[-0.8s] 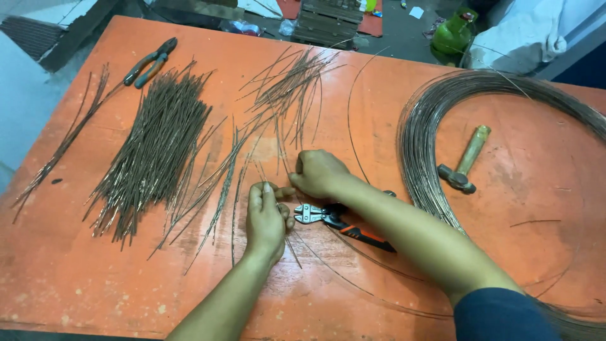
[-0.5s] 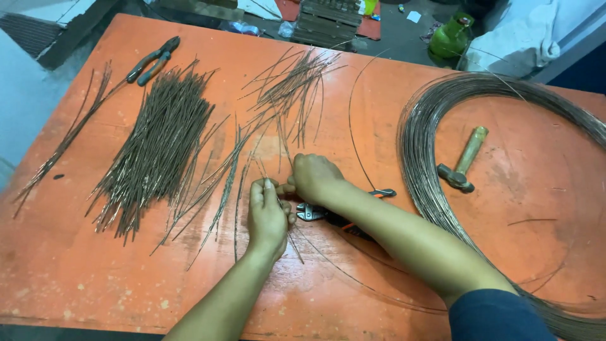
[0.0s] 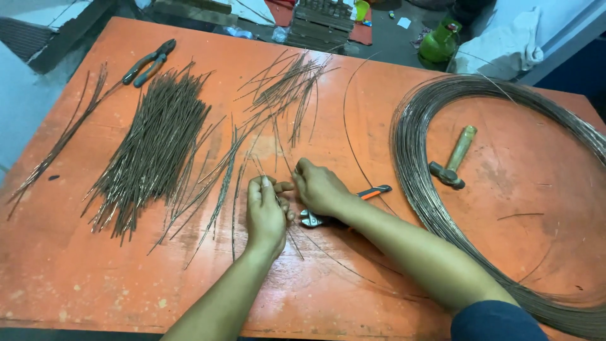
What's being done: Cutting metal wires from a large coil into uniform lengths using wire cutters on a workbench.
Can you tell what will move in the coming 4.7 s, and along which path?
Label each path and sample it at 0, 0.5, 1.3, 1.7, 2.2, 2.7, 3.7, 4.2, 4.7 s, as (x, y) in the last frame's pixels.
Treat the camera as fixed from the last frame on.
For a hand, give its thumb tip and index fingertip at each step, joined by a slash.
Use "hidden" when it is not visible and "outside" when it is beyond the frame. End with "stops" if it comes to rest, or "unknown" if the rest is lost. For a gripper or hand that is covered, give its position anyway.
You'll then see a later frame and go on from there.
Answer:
small bolt cutters with orange-black handles: (343, 217) (364, 226) stops
long curved wire strand: (336, 237) (353, 239) (338, 208) stops
short wire piece paired with a long wire end: (277, 208) (283, 209) (282, 207) (278, 207) (282, 210) (274, 209) (274, 207) (257, 186) (255, 185)
small loose pile of cut wires: (290, 85) (290, 85) (287, 84) (279, 88) (277, 89) (276, 90) (276, 89) (275, 93) (271, 101)
left hand: (264, 182)/(273, 181) (273, 182)/(282, 182) (272, 177)/(280, 178) (268, 177)/(278, 178) (276, 179)/(286, 180) (269, 181)/(281, 185) (263, 180)/(272, 187) (249, 159)/(257, 166) (250, 160)/(259, 163)
right hand: (293, 175)/(299, 176) (334, 182)/(338, 177) (282, 103)/(302, 85) (268, 126)/(273, 113) (267, 98)/(276, 78) (259, 134)/(269, 132) (266, 111)/(278, 121) (252, 77)/(271, 55) (259, 105)/(255, 91)

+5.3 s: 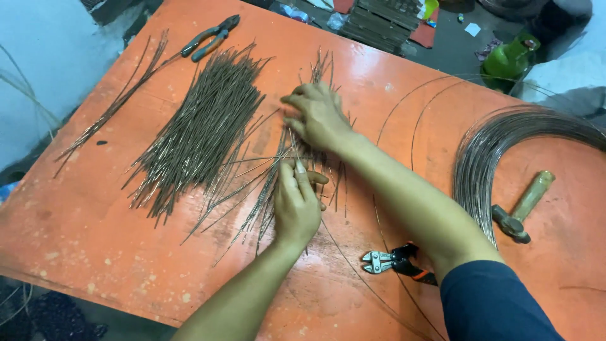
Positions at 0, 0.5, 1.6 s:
right hand: (286, 123)/(283, 103) (263, 137)/(261, 125) (263, 142)/(259, 138)

